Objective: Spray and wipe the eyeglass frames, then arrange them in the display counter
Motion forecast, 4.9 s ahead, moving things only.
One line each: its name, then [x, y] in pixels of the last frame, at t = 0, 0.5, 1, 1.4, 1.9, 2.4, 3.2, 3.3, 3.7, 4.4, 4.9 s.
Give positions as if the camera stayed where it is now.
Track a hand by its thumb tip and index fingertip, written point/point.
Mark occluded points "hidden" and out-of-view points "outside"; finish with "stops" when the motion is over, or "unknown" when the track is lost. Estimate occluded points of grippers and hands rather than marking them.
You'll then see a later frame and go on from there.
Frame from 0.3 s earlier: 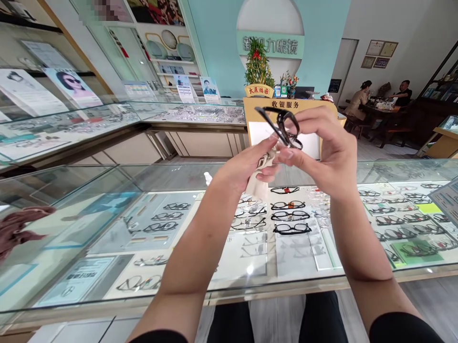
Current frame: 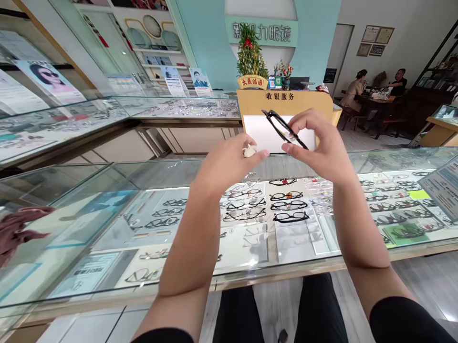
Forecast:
black eyeglasses with yellow tag: [285, 131] [288, 176] [285, 191] stops
black eyeglasses with red tag: [283, 182] [283, 182] [283, 182] [280, 183] [279, 182] [266, 165] [271, 176] [272, 176] [272, 176] [282, 172] [282, 173]
beige cleaning cloth: [250, 151] [258, 172] [259, 181] [259, 181] [260, 181] [253, 192] [256, 186] [256, 186] [256, 187] [249, 184] [252, 185]
left hand: [268, 152]/[256, 149] [270, 175]/[261, 176] [267, 182]/[261, 181] [267, 181]/[261, 181] [267, 181]/[261, 181] [264, 168]/[265, 173] [273, 172]/[267, 174] [274, 172]/[267, 175] [277, 171]/[265, 177] [249, 158]/[253, 162] [254, 155]/[262, 161]
right hand: [278, 145]/[288, 139] [286, 176]/[288, 176] [286, 182]/[283, 185] [286, 183]/[284, 185] [283, 179]/[282, 184] [274, 174]/[268, 161] [273, 169]/[274, 172] [274, 170]/[275, 171] [276, 169]/[278, 171] [283, 163]/[288, 166] [287, 163]/[287, 168]

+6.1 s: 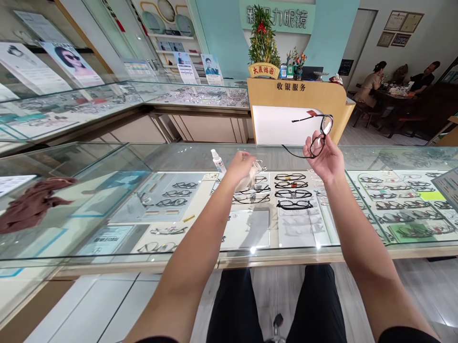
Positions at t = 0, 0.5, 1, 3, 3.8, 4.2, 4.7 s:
black eyeglasses with red tag: [320, 134] [317, 135] [307, 143] [288, 154] stops
beige cleaning cloth: [248, 176] [249, 179] [249, 179] [249, 179] [249, 179] [253, 177] [250, 165]
small clear spray bottle: [218, 162] [216, 159] [220, 149] [215, 157] [216, 161] stops
left hand: [254, 159]/[250, 157] [228, 162]/[212, 152] [231, 143]/[229, 145] [226, 156]/[219, 153] [235, 151]/[233, 147] [255, 175]/[255, 173] [253, 150]/[254, 154]
right hand: [322, 132]/[320, 137] [320, 131]/[318, 137] [301, 141]/[306, 147] [287, 150]/[291, 155] stops

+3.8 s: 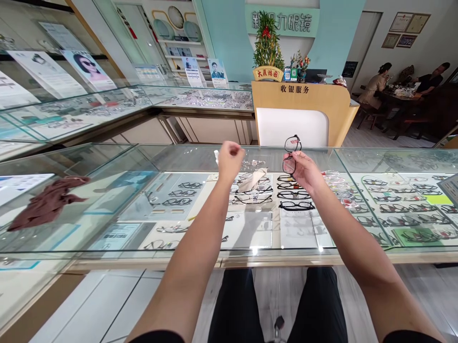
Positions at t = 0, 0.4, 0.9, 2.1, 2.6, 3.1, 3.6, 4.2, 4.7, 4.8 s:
black eyeglasses with red tag: [291, 155] [291, 155] [292, 154] [285, 158] [282, 161] [295, 152] [293, 158] [312, 143] [302, 149] [302, 149]
beige cleaning cloth: [253, 179] [256, 178] [254, 166] [271, 167] [268, 170] [278, 169] [272, 177] [290, 162] [276, 158] [277, 160]
left hand: [239, 152]/[237, 149] [258, 176]/[258, 174] [256, 152]/[258, 155] [273, 150]/[271, 155] [275, 152]/[271, 158] [275, 154]/[272, 156] [276, 157]/[274, 163] [287, 166]/[280, 169] [272, 152]/[272, 151] [276, 156]/[274, 157]
right hand: [290, 152]/[294, 157] [290, 152]/[295, 157] [291, 151]/[296, 156] [287, 159]/[291, 162] [282, 162]/[287, 165] [296, 151]/[299, 155] [295, 158]/[296, 160] [313, 138]/[312, 143] [300, 145]/[303, 151] [299, 146]/[302, 152]

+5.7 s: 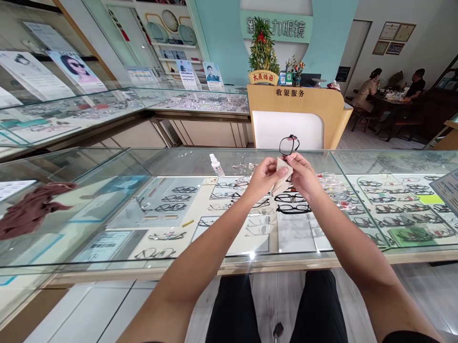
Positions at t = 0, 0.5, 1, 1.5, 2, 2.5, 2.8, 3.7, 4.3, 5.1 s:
black eyeglasses with red tag: [287, 155] [287, 155] [285, 155] [285, 157] [285, 156] [286, 156] [282, 163] [278, 168] [276, 168] [286, 165]
beige cleaning cloth: [281, 174] [283, 179] [282, 178] [278, 176] [283, 177] [278, 173] [268, 166] [268, 166] [267, 165] [262, 169]
left hand: [290, 168]/[280, 167] [292, 173]/[286, 171] [293, 173]/[290, 171] [282, 160]/[279, 173] [290, 168]/[285, 167] [271, 154]/[274, 169] [262, 149]/[271, 160] [270, 152]/[269, 164] [267, 150]/[267, 163] [283, 167]/[268, 146]
right hand: [286, 156]/[290, 160] [289, 155]/[290, 160] [287, 155]/[286, 161] [284, 158]/[286, 165] [284, 156]/[285, 161] [288, 154]/[289, 160] [280, 164]/[284, 169] [275, 169]/[274, 174] [272, 168]/[272, 174] [287, 158]/[289, 167]

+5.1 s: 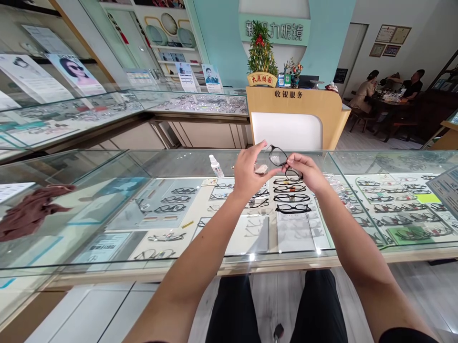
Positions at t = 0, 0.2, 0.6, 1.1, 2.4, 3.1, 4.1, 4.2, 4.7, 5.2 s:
black eyeglasses with red tag: [285, 165] [284, 167] [271, 150] [271, 132] [272, 90] [274, 87] [280, 87] [279, 88] [273, 82] [270, 87]
beige cleaning cloth: [260, 170] [262, 170] [248, 163] [242, 152] [226, 114] [227, 112] [245, 126] [245, 126] [241, 121] [237, 123]
left hand: [282, 167]/[267, 147] [283, 170]/[271, 149] [268, 155]/[249, 140] [266, 137]/[240, 119] [267, 105]/[240, 84] [265, 101]/[238, 80] [272, 106]/[252, 81] [272, 106]/[252, 81] [265, 98]/[232, 67] [266, 103]/[223, 67]
right hand: [285, 158]/[287, 167] [284, 160]/[287, 169] [279, 162]/[290, 149] [283, 143]/[292, 122] [299, 105]/[305, 86] [298, 102]/[306, 74] [292, 105]/[310, 56] [290, 104]/[306, 58] [292, 100]/[306, 56] [293, 104]/[301, 66]

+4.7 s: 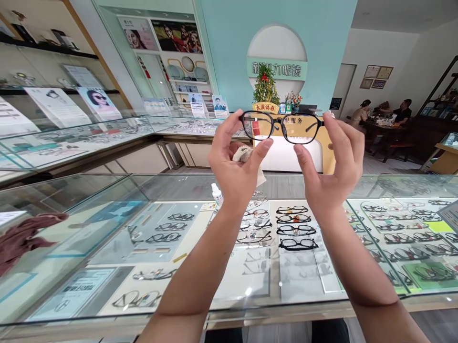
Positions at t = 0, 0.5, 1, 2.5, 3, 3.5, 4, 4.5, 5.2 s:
beige cleaning cloth: [248, 160] [243, 162] [244, 163] [247, 161] [246, 162] [248, 162] [253, 163] [253, 168] [256, 179]
left hand: [272, 140]/[242, 113] [272, 143]/[233, 114] [275, 150]/[235, 115] [266, 136]/[241, 121] [274, 145]/[238, 114] [272, 141]/[238, 115] [277, 147]/[246, 116] [277, 142]/[246, 116] [264, 129]/[270, 137]
right hand: [299, 143]/[312, 107] [298, 143]/[306, 111] [304, 143]/[310, 113] [318, 132]/[306, 128] [319, 132]/[309, 120] [323, 129]/[309, 121] [327, 128]/[308, 124] [321, 131]/[305, 133] [302, 141]/[295, 130]

